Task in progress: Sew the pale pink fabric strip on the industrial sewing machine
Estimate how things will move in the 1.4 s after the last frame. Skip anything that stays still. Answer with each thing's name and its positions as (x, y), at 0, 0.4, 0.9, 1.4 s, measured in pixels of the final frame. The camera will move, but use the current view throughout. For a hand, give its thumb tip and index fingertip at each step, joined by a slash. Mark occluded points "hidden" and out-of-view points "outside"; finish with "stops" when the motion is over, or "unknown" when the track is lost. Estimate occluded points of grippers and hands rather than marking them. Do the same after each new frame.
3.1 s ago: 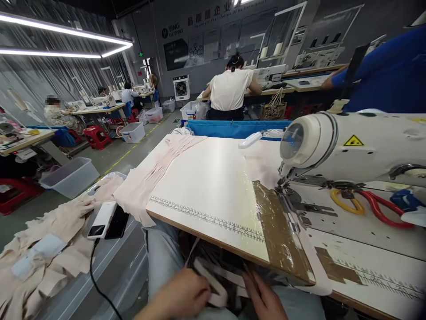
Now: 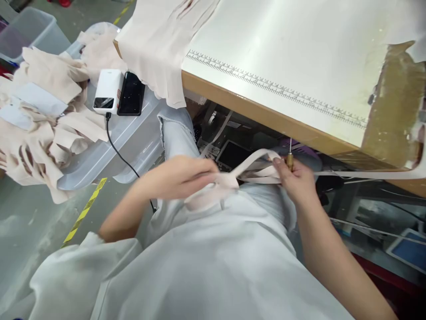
wooden-handled awl: (290, 157) (260, 164) (271, 157) hidden
long pale pink elastic tape: (248, 169) (247, 178) (243, 167) (259, 162)
left hand: (225, 173)/(222, 180) (244, 169)/(245, 170) (210, 218)/(215, 210) (225, 169)/(236, 165)
right hand: (274, 158)/(270, 162) (244, 172)/(245, 177) (258, 160)/(267, 170) unknown

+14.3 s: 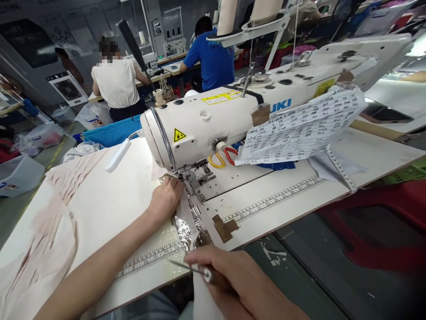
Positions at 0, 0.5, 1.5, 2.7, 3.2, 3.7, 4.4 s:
wooden-handled awl: (203, 274) (200, 204) (194, 197) hidden hidden hidden (217, 224)
pale pink fabric piece: (203, 258) (201, 233) (197, 229) (218, 247) (220, 244) (213, 251) (203, 243)
left hand: (178, 187)/(180, 188) (181, 186)/(182, 188) (180, 184)/(179, 186) (183, 203)/(188, 190) (178, 202)/(186, 188) (179, 201)/(187, 188) (176, 194)/(185, 187)
right hand: (212, 261)/(190, 252) (206, 209)/(198, 200) (201, 205)/(195, 198) unknown

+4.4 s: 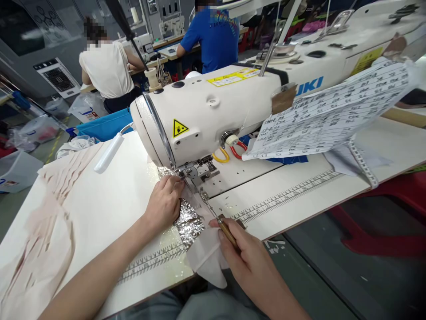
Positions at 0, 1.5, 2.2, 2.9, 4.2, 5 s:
wooden-handled awl: (223, 228) (207, 209) (209, 223) (197, 198) (196, 198) (228, 248)
pale pink fabric piece: (206, 247) (195, 232) (192, 233) (187, 222) (188, 222) (204, 238)
left hand: (176, 192)/(186, 184) (178, 194)/(185, 182) (180, 181)/(181, 184) (178, 181)/(180, 184) (175, 185)/(184, 185) (182, 202)/(192, 187)
right hand: (221, 230)/(211, 230) (207, 212)/(198, 208) (208, 228)/(199, 214) (200, 204)/(197, 196) (202, 205)/(198, 195) (239, 255)/(222, 244)

